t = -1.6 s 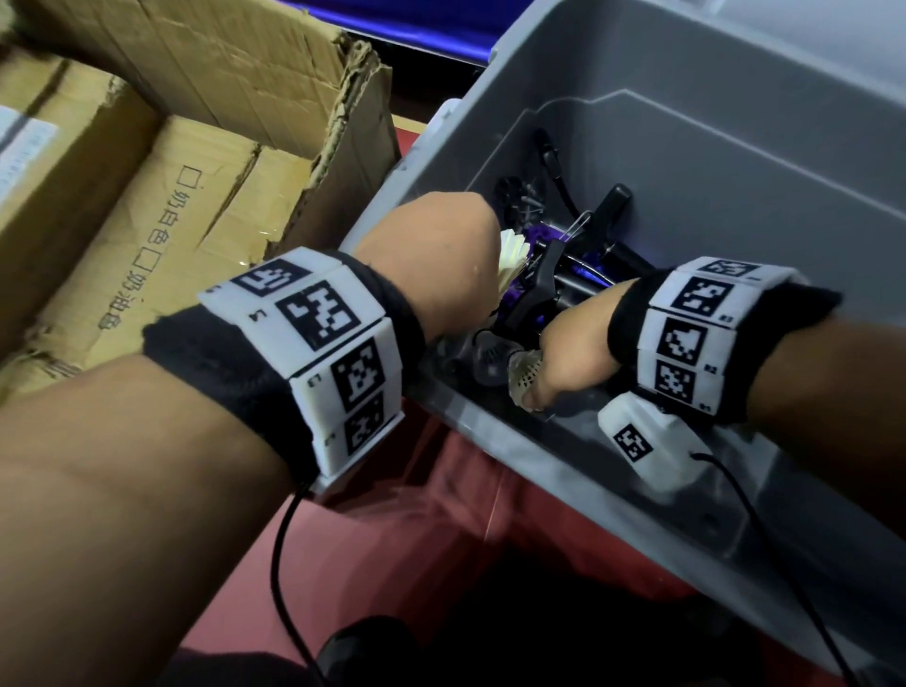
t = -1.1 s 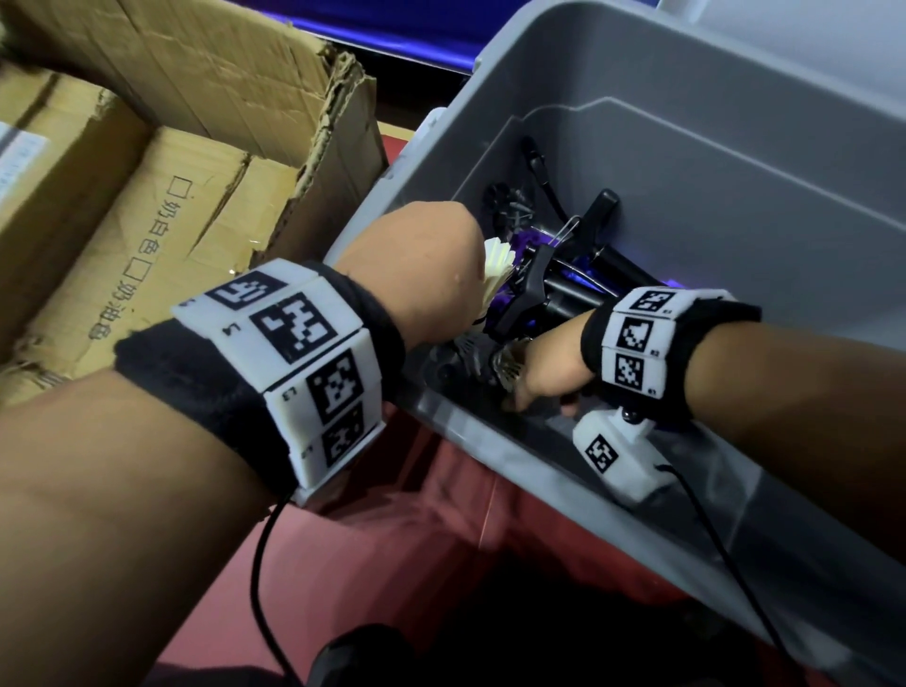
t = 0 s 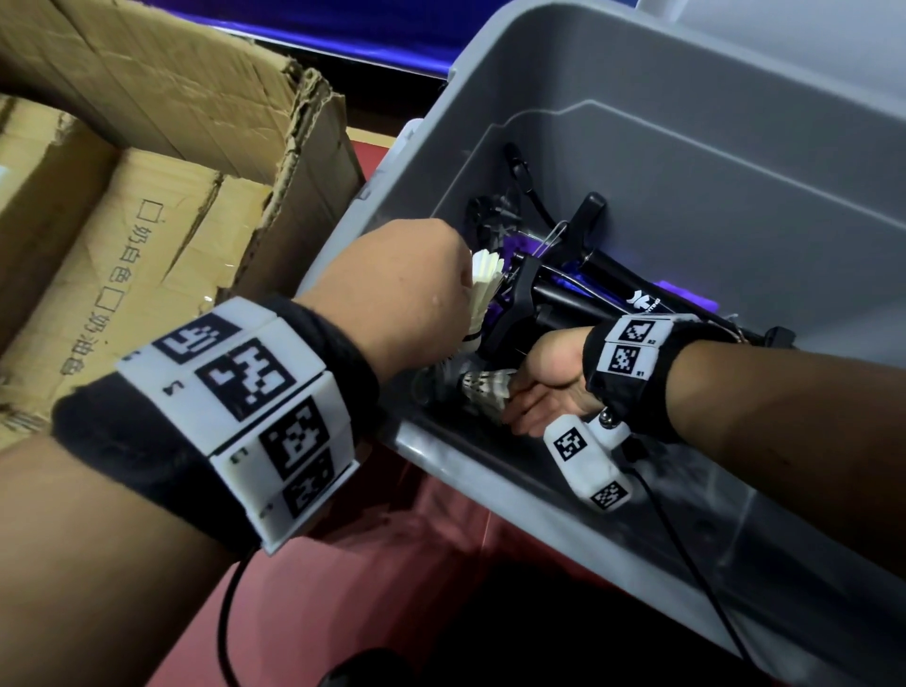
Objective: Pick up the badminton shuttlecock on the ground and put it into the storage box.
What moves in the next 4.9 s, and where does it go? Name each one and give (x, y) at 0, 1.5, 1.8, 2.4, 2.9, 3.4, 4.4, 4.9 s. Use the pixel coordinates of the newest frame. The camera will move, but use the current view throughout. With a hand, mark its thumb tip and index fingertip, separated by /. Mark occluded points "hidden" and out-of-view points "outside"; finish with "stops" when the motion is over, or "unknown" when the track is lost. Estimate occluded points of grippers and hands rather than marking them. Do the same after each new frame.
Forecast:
white feather shuttlecock: (488, 391) (468, 402) (468, 402) (468, 402) hidden hidden hidden hidden
white feather shuttlecock: (483, 290) (520, 421) (516, 434) (511, 434) (496, 392) (487, 387) hidden hidden
left hand: (449, 287)/(454, 307) (450, 301)/(483, 285) (447, 301)/(483, 281) (478, 350)/(490, 325) (458, 350)/(468, 331) (458, 349)/(469, 328) unknown
right hand: (524, 393)/(518, 412) (512, 407)/(512, 410) (507, 398)/(512, 402) (515, 439)/(537, 435) (532, 414)/(493, 392) (523, 432)/(487, 420) unknown

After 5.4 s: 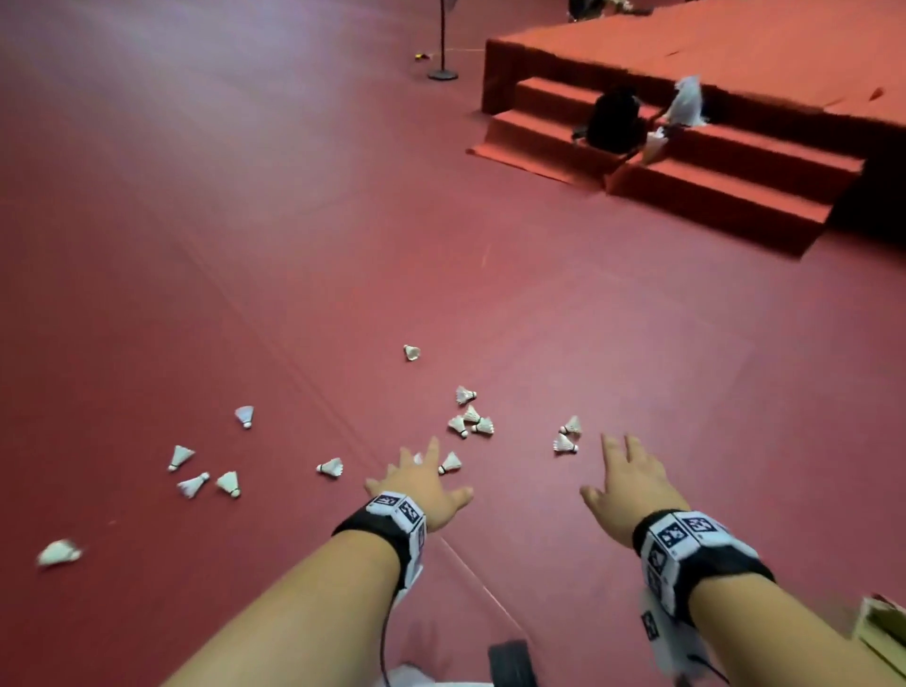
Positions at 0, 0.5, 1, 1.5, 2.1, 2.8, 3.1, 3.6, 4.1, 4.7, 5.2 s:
white feather shuttlecock: (409, 477) (409, 477) (409, 477) (409, 477) (419, 422) (529, 277) (577, 412) outside outside outside outside
white feather shuttlecock: (450, 463) (450, 463) (450, 463) (450, 463) (443, 407) (559, 295) (597, 489) outside outside outside outside
left hand: (477, 487)/(438, 433) (388, 406)/(368, 375) (390, 350)/(379, 344) (419, 474)/(400, 461) (414, 414)/(413, 417) (526, 261)/(526, 258) (593, 408)/(571, 383) outside outside outside outside
right hand: (587, 480)/(611, 427) (474, 394)/(490, 357) (452, 341)/(460, 318) (444, 455)/(460, 449) (442, 407)/(442, 408) (550, 295)/(564, 294) (575, 478)/(612, 494) outside outside outside outside

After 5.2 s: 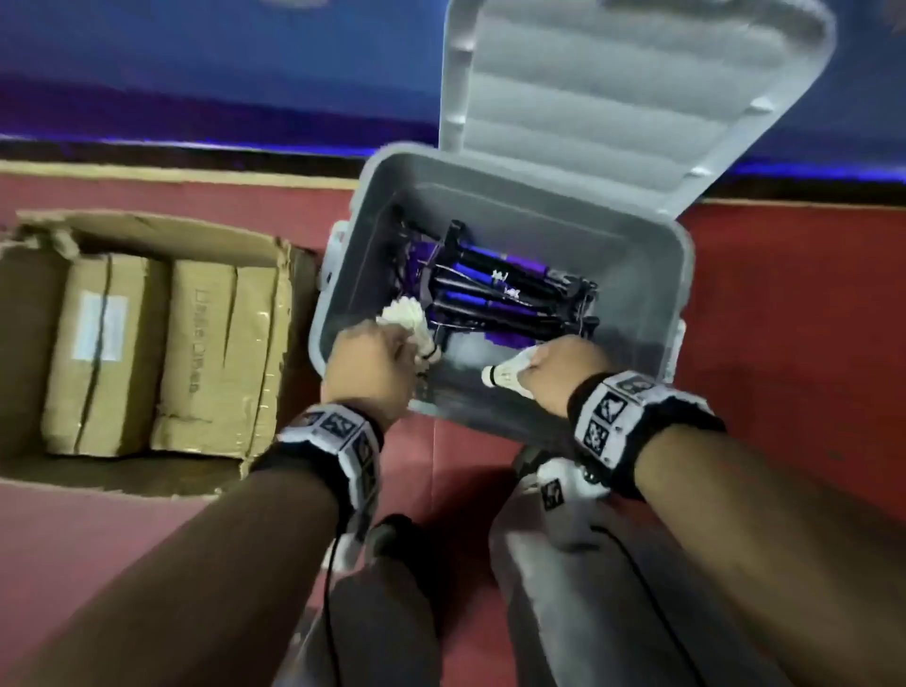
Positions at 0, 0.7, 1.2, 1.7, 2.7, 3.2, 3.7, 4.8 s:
white feather shuttlecock: (409, 327) (413, 324) (399, 317) (401, 318) (400, 313) stops
white feather shuttlecock: (511, 374) (442, 352) (433, 361) (442, 356) (436, 359) (425, 366) (424, 360) (422, 359)
left hand: (410, 349)/(403, 360) (406, 323)/(409, 324) (391, 322)/(395, 321) (386, 323)/(394, 324) (387, 318)/(394, 318) (383, 319)/(394, 319) (385, 321)/(394, 321) (387, 312)/(393, 311)
right hand: (505, 377)/(529, 386) (459, 351)/(462, 356) (450, 359)/(453, 360) (462, 341)/(445, 327) (459, 344)/(461, 349) (429, 367)/(450, 370) (451, 367)/(458, 364) (424, 356)/(420, 331)

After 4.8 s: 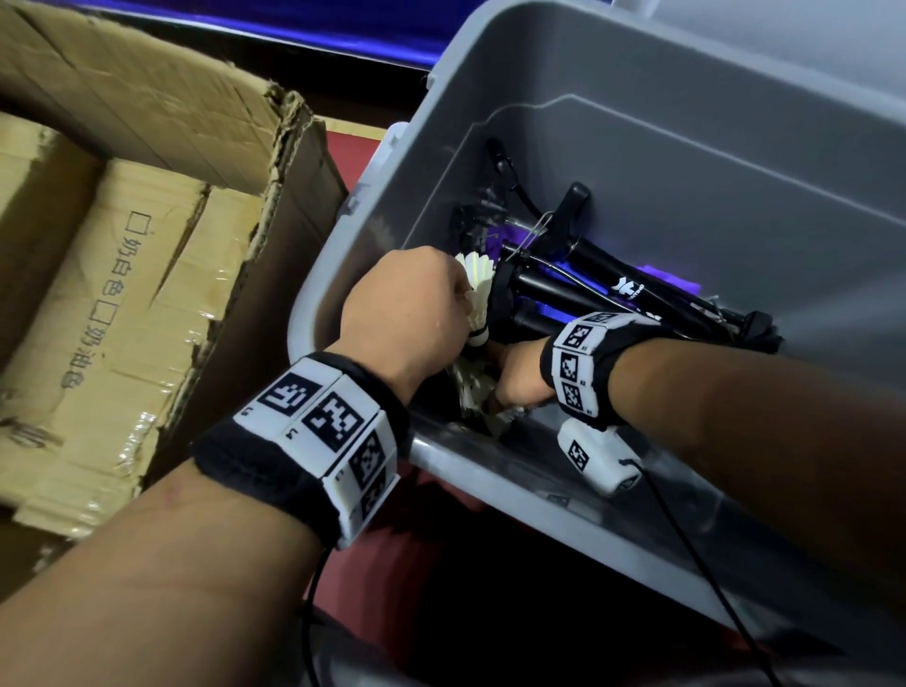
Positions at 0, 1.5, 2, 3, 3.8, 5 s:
white feather shuttlecock: (477, 295) (528, 335) (551, 379) (528, 416) (552, 425) hidden
white feather shuttlecock: (493, 401) (526, 428) (526, 428) hidden hidden hidden
left hand: (458, 296)/(467, 299) (522, 343)/(514, 331) (523, 364)/(537, 310) (509, 340)/(511, 324) (540, 360)/(502, 261) unknown
right hand: (493, 399)/(486, 358) (510, 298)/(494, 295) (542, 375)/(548, 355) (535, 422)/(568, 417) (606, 414)/(617, 338) unknown

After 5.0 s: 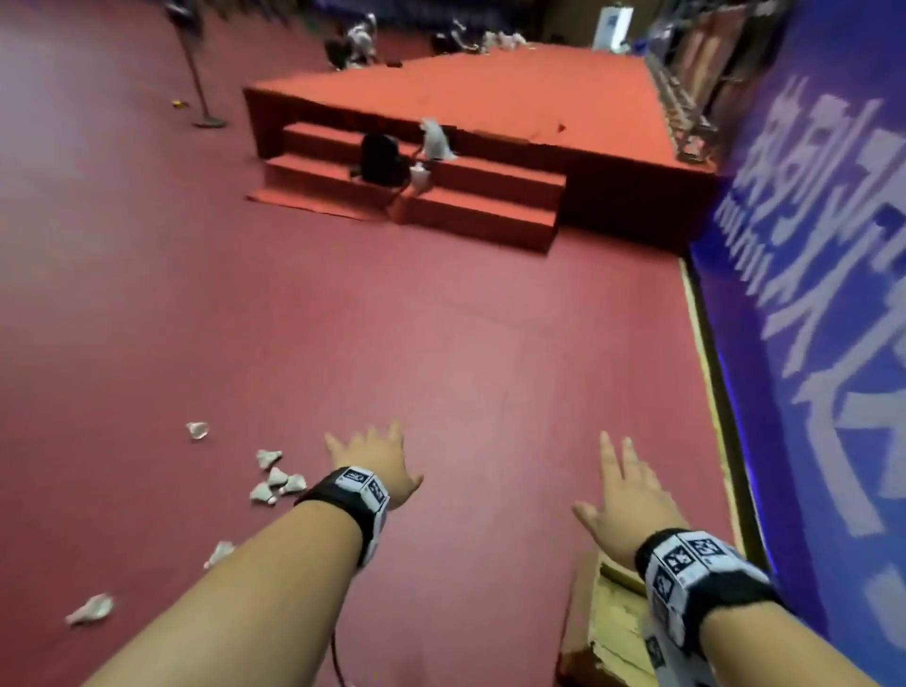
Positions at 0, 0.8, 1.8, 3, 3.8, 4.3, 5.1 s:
white feather shuttlecock: (219, 554) (219, 554) (217, 544) (192, 334) (306, 391) (335, 458) (415, 373)
white feather shuttlecock: (262, 494) (262, 494) (263, 501) hidden (352, 463) (352, 463) hidden
white feather shuttlecock: hidden hidden hidden (378, 469) (378, 469) (378, 469) (424, 415)
left hand: (430, 467)/(401, 415) (23, 523)/(1, 492) (210, 557)/(213, 560) (211, 330)/(211, 331) (301, 404)/(298, 404) (331, 466)/(328, 466) (408, 384)/(403, 382)
right hand: (579, 496)/(613, 430) (202, 443)/(212, 395) (264, 496)/(259, 494) (264, 407)/(275, 409) (326, 452)/(335, 455) (373, 478)/(371, 463) (420, 408)/(427, 413)

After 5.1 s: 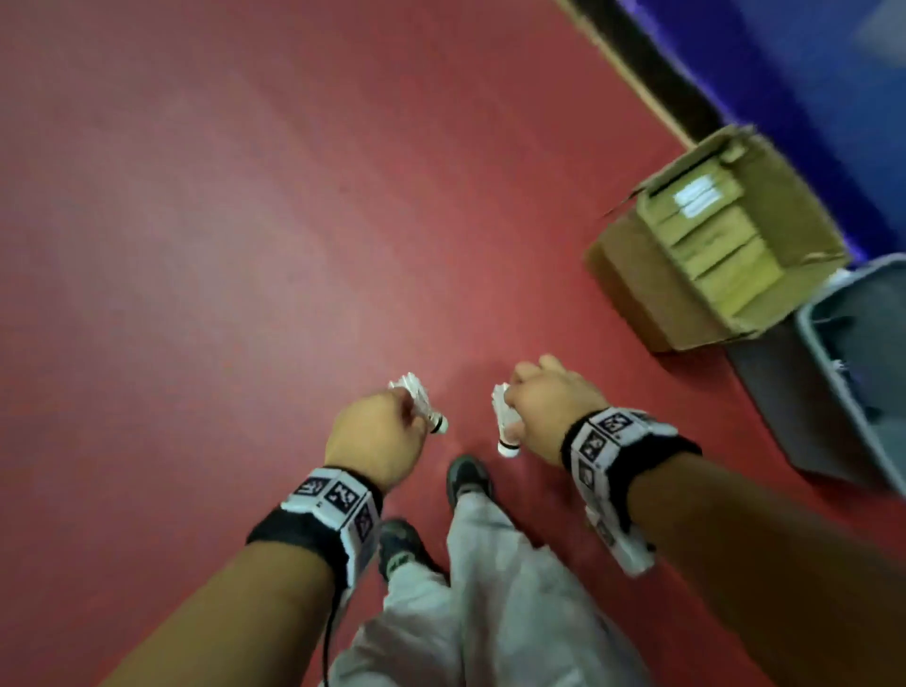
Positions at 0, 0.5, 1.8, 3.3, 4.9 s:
white feather shuttlecock: (419, 402) outside outside (899, 352) hidden
white feather shuttlecock: (507, 419) outside outside (893, 415) (803, 410)
left hand: (419, 420)/(406, 429) outside outside (893, 360)/(889, 364) (826, 399)/(811, 398)

